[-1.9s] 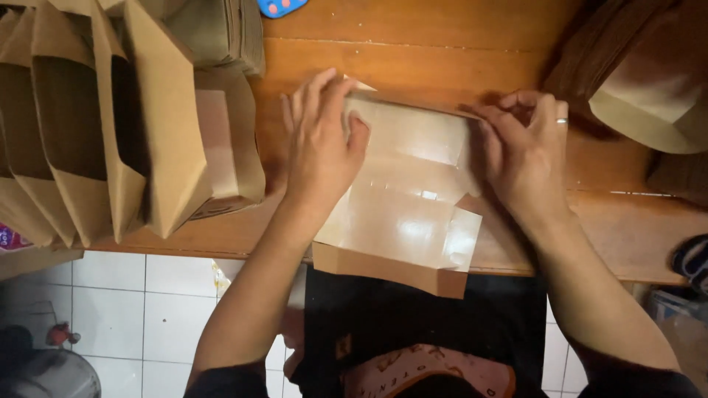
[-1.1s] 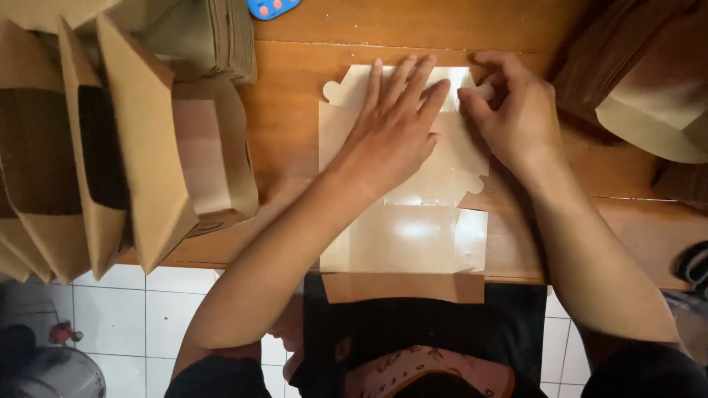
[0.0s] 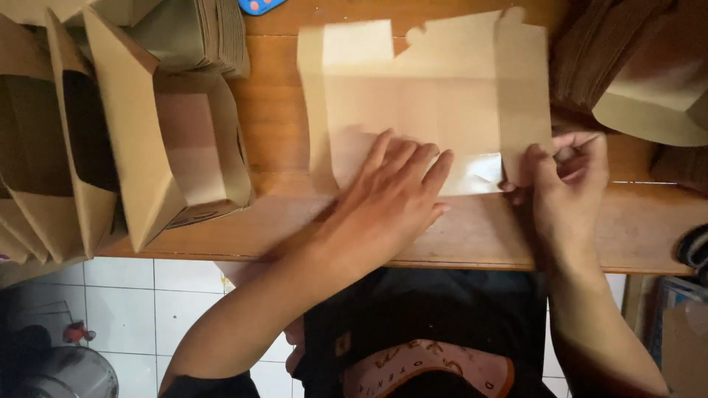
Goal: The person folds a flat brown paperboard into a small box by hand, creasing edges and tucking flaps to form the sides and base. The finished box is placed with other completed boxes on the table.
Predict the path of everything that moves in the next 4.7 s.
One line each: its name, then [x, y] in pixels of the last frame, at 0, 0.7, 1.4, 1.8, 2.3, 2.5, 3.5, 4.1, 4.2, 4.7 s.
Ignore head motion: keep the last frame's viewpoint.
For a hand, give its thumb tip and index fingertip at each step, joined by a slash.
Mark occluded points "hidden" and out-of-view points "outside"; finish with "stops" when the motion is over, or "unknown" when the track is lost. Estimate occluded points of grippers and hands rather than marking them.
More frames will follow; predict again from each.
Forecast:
brown paperboard box blank: [423, 106] [393, 106] [393, 107] [391, 110] [379, 108] [378, 108] [367, 116] stops
left hand: [446, 208]/[449, 155] [444, 195]/[445, 154] [470, 210]/[449, 162] [473, 217]/[458, 154] [449, 198]/[437, 185] [443, 195]/[439, 177] [437, 202]/[413, 178] [435, 200]/[417, 181] [434, 200]/[421, 177] [433, 198]/[421, 169]
right hand: [536, 144]/[558, 149] [485, 184]/[476, 154] [485, 168]/[489, 149] [476, 164]/[514, 144] [486, 140]/[499, 116] [486, 119]/[507, 75] [482, 129]/[477, 121] [456, 142]/[465, 131] [469, 127]/[463, 117] [442, 103]/[465, 74]

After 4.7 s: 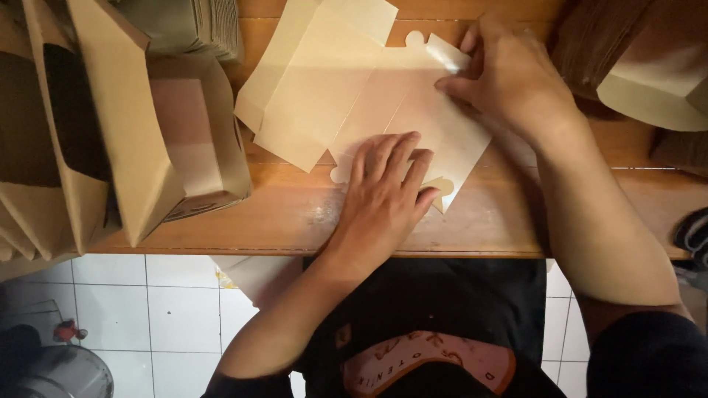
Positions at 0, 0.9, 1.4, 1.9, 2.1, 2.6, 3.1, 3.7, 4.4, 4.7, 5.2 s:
brown paperboard box blank: [365, 99] [351, 99] [371, 108] [361, 110] [361, 108] [363, 103] [406, 119] [419, 123] stops
left hand: [438, 187]/[426, 157] [434, 193]/[413, 138] [451, 196]/[426, 122] [450, 197]/[423, 124] [449, 198]/[421, 133] [449, 198]/[418, 134] [420, 175]/[416, 150] [435, 201]/[425, 154] [416, 179]/[417, 160] [430, 195]/[411, 173] [426, 181]/[413, 176]
right hand: [445, 89]/[469, 58] [426, 120]/[424, 85] [424, 64]/[447, 58] [410, 79]/[412, 77] [389, 90]/[394, 80] [393, 98]/[393, 69] [417, 99]/[407, 60] [451, 158]/[435, 134] [436, 195]/[429, 162] [438, 199]/[429, 159] [445, 198]/[431, 153]

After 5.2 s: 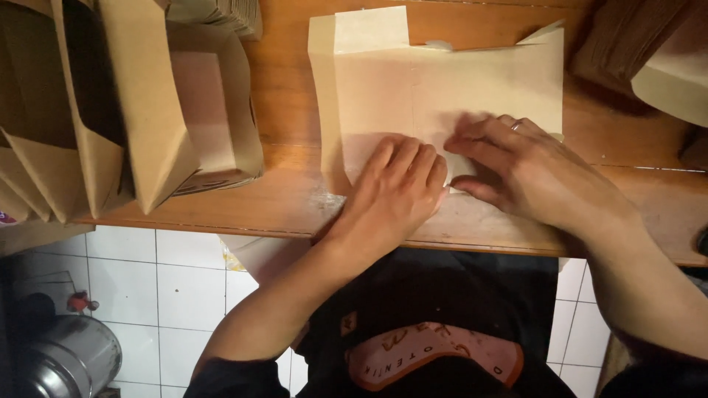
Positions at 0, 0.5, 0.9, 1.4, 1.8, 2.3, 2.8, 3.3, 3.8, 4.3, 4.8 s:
brown paperboard box blank: [434, 108] [433, 108] [430, 107] [420, 105] [422, 103] [428, 116] [419, 118] [447, 114] [444, 108] [437, 107] [439, 75]
left hand: [440, 171]/[427, 166] [442, 197]/[429, 162] [437, 161]/[429, 179] [422, 153]/[414, 140] [423, 146]/[418, 128] [412, 171]/[458, 139] [355, 173]/[404, 159] [356, 147]/[400, 132] [334, 148]/[395, 128] [360, 151]/[380, 132] [386, 106]/[351, 109]
right hand: [458, 190]/[447, 143] [453, 172]/[449, 150] [458, 195]/[442, 150] [439, 150]/[444, 144] [438, 145]/[462, 106] [462, 50]/[462, 35] [516, 90]/[531, 59] [540, 112]/[540, 90] [525, 126]/[520, 100] [536, 196]/[481, 130] [480, 104]/[507, 97]

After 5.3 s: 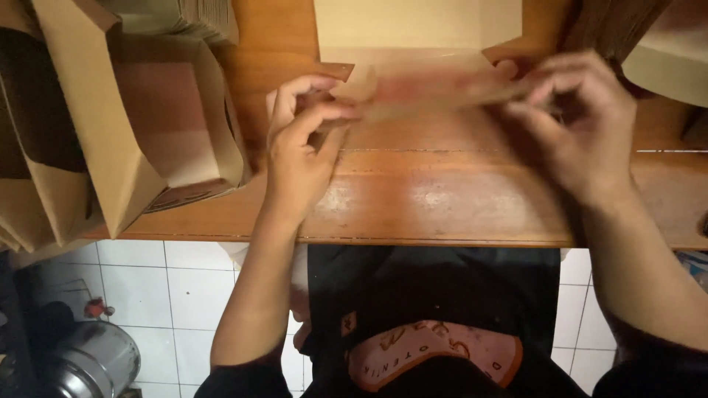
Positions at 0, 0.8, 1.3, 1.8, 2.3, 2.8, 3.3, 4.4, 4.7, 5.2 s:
brown paperboard box blank: [425, 66] [422, 83] [419, 73] [431, 78] [431, 70] [435, 65] [401, 89] [391, 99] [387, 73] [389, 18]
left hand: [351, 118]/[357, 118] [359, 178]/[368, 167] [383, 136]/[327, 97] [380, 140]/[365, 114] [389, 124]/[401, 106] [458, 141]/[448, 147] [434, 145]/[432, 148] [408, 151]/[412, 133] [413, 137]/[414, 98] [442, 81]/[429, 51]
right hand: [507, 102]/[534, 104] [470, 176]/[464, 160] [460, 154]/[475, 98] [514, 113]/[521, 87] [457, 133]/[459, 116] [488, 109]/[506, 91] [467, 115]/[471, 107] [447, 147]/[432, 144] [437, 123]/[436, 113] [457, 163]/[459, 106]

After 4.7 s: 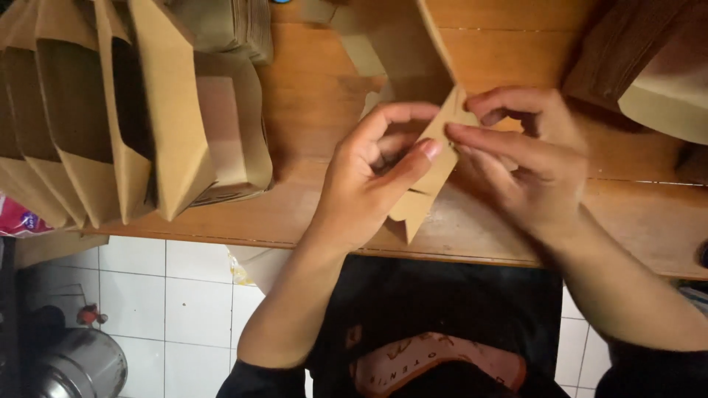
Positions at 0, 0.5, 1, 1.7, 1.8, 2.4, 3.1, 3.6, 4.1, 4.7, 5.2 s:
brown paperboard box blank: [416, 94] [422, 48] [442, 97] [444, 95] [444, 90] [468, 50] [446, 59] [423, 80] [424, 84] [417, 90] [411, 117]
left hand: [437, 149]/[438, 116] [464, 103]/[452, 78] [494, 131]/[491, 98] [495, 127]/[479, 86] [495, 123]/[486, 89] [504, 127]/[513, 107] [464, 112]/[466, 102] [488, 114]/[491, 104] [493, 123]/[487, 114] [492, 129]/[482, 121] [504, 122]/[489, 105]
right hand: [456, 140]/[457, 130] [474, 175]/[479, 124] [517, 132]/[541, 128] [517, 123]/[556, 109] [517, 128]/[542, 111] [534, 148]/[599, 105] [531, 113]/[534, 100] [513, 101]/[516, 95] [513, 115]/[527, 107] [503, 124]/[518, 112] [500, 122]/[512, 113]

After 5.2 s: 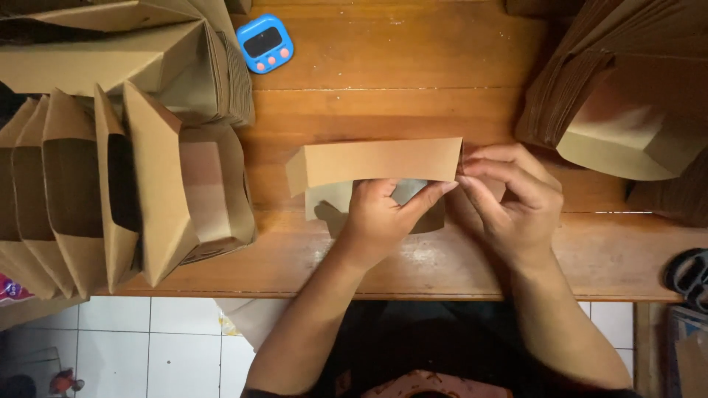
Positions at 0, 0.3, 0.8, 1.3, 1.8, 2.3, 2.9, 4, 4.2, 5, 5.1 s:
brown paperboard box blank: [378, 175] [373, 178] [371, 167] [408, 153] [400, 170] [404, 157] [415, 150] [429, 143] [433, 138] [440, 132] [436, 132]
left hand: [457, 178]/[444, 163] [435, 183]/[431, 164] [441, 178]/[440, 160] [421, 193]/[437, 172] [321, 178]/[323, 167] [358, 180]/[362, 168] [383, 186]/[388, 164] [393, 204]/[398, 195] [376, 206]/[386, 188] [401, 198]/[395, 190] [401, 196]/[396, 191]
right hand: [457, 175]/[466, 167] [461, 176]/[462, 172] [444, 173]/[448, 174] [501, 136]/[508, 154] [491, 113]/[486, 82] [428, 164]/[437, 154] [427, 178]/[435, 173] [426, 194]/[442, 191] [428, 192]/[441, 189] [435, 185]/[440, 173] [430, 186]/[435, 178]

